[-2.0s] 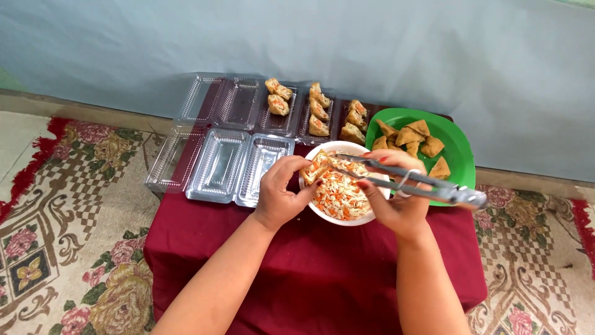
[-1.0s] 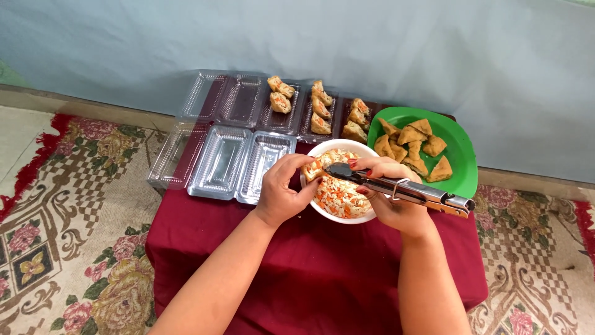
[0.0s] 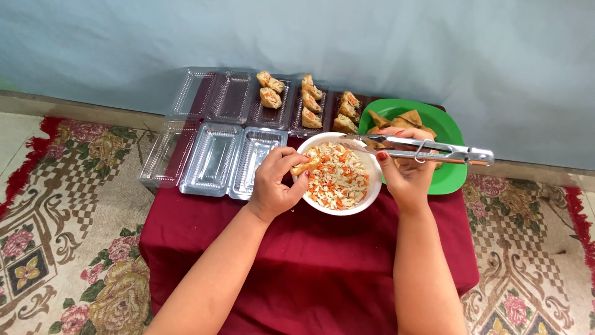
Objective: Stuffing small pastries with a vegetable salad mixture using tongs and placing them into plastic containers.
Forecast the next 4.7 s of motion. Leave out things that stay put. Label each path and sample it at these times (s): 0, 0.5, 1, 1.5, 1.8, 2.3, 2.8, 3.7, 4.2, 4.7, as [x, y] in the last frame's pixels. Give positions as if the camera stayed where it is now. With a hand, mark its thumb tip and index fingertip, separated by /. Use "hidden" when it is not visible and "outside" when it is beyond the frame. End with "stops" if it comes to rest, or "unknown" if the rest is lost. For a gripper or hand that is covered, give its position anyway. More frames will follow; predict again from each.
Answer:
metal tongs: [416, 149] [415, 148] [406, 145] [403, 145] [402, 148] [399, 150] [414, 150] [401, 162] [425, 155] [420, 149]
right hand: [378, 150]/[404, 138] [376, 148]/[401, 135] [369, 150]/[391, 135] [366, 154]/[386, 137] [366, 155]/[385, 138] [365, 157]/[382, 140] [376, 153]/[397, 141] [365, 171]/[386, 149] [390, 162]/[412, 141] [381, 155]/[403, 138]

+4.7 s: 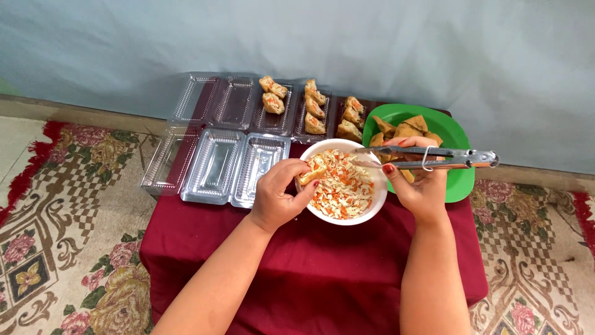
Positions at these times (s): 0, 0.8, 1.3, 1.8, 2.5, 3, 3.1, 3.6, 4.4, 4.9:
metal tongs: [424, 157] [437, 160] [433, 140] [425, 142] [416, 150] [416, 150] [413, 150] [420, 158] [431, 156] [433, 156]
stuffed golden fried pastry: [312, 172] [308, 168] [319, 146] [318, 150] [312, 148] stops
left hand: [316, 179]/[310, 170] [312, 178]/[303, 161] [318, 164]/[314, 138] [318, 163]/[319, 148] [313, 158]/[320, 145] [315, 161]/[317, 145] [314, 160]/[314, 143] [312, 162]/[311, 150] [318, 161]/[313, 146] [317, 163]/[312, 152]
right hand: [384, 163]/[407, 146] [398, 165]/[422, 149] [410, 147]/[421, 128] [406, 148]/[415, 131] [387, 159]/[404, 141] [386, 160]/[403, 143] [380, 164]/[401, 143] [377, 167]/[405, 148] [384, 162]/[416, 145] [388, 161]/[419, 144]

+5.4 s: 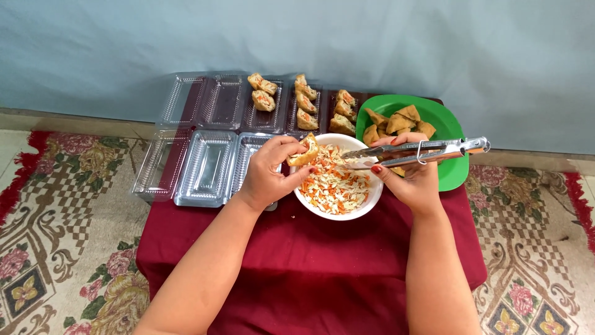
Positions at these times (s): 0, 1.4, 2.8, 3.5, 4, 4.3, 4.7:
metal tongs: [415, 153] [410, 159] [433, 157] [409, 158] [430, 162] [405, 173] [433, 169]
stuffed golden fried pastry: [303, 152] [311, 162] [310, 158] [308, 155] [315, 161] stops
left hand: [311, 166]/[305, 151] [314, 175]/[312, 143] [310, 168]/[314, 152] [308, 167]/[308, 145] [311, 177]/[313, 150] stops
right hand: [371, 164]/[396, 143] [365, 165]/[397, 146] [387, 165]/[418, 146] [367, 168]/[388, 150] [380, 168]/[412, 154] [357, 177]/[384, 160] [380, 171]/[413, 156]

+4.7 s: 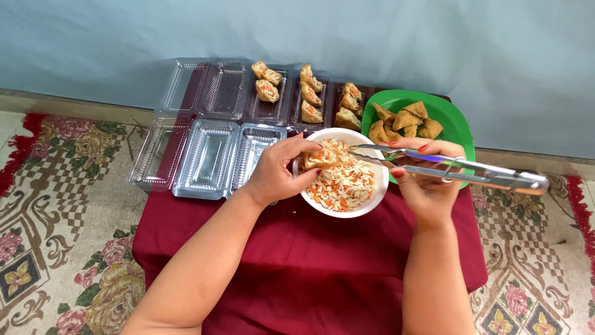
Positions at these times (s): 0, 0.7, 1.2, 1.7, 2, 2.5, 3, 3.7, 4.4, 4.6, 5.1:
metal tongs: [446, 168] [414, 160] [451, 157] [417, 159] [430, 158] [420, 164] [419, 162] [424, 167] [439, 165] [437, 165] [435, 151]
right hand: [390, 169]/[426, 154] [376, 175]/[391, 154] [403, 162]/[435, 145] [370, 167]/[398, 148] [382, 167]/[412, 145] [373, 168]/[400, 150] [373, 166]/[399, 149] [380, 174]/[407, 154] [392, 168]/[423, 150] [387, 169]/[419, 151] [388, 155]/[415, 138]

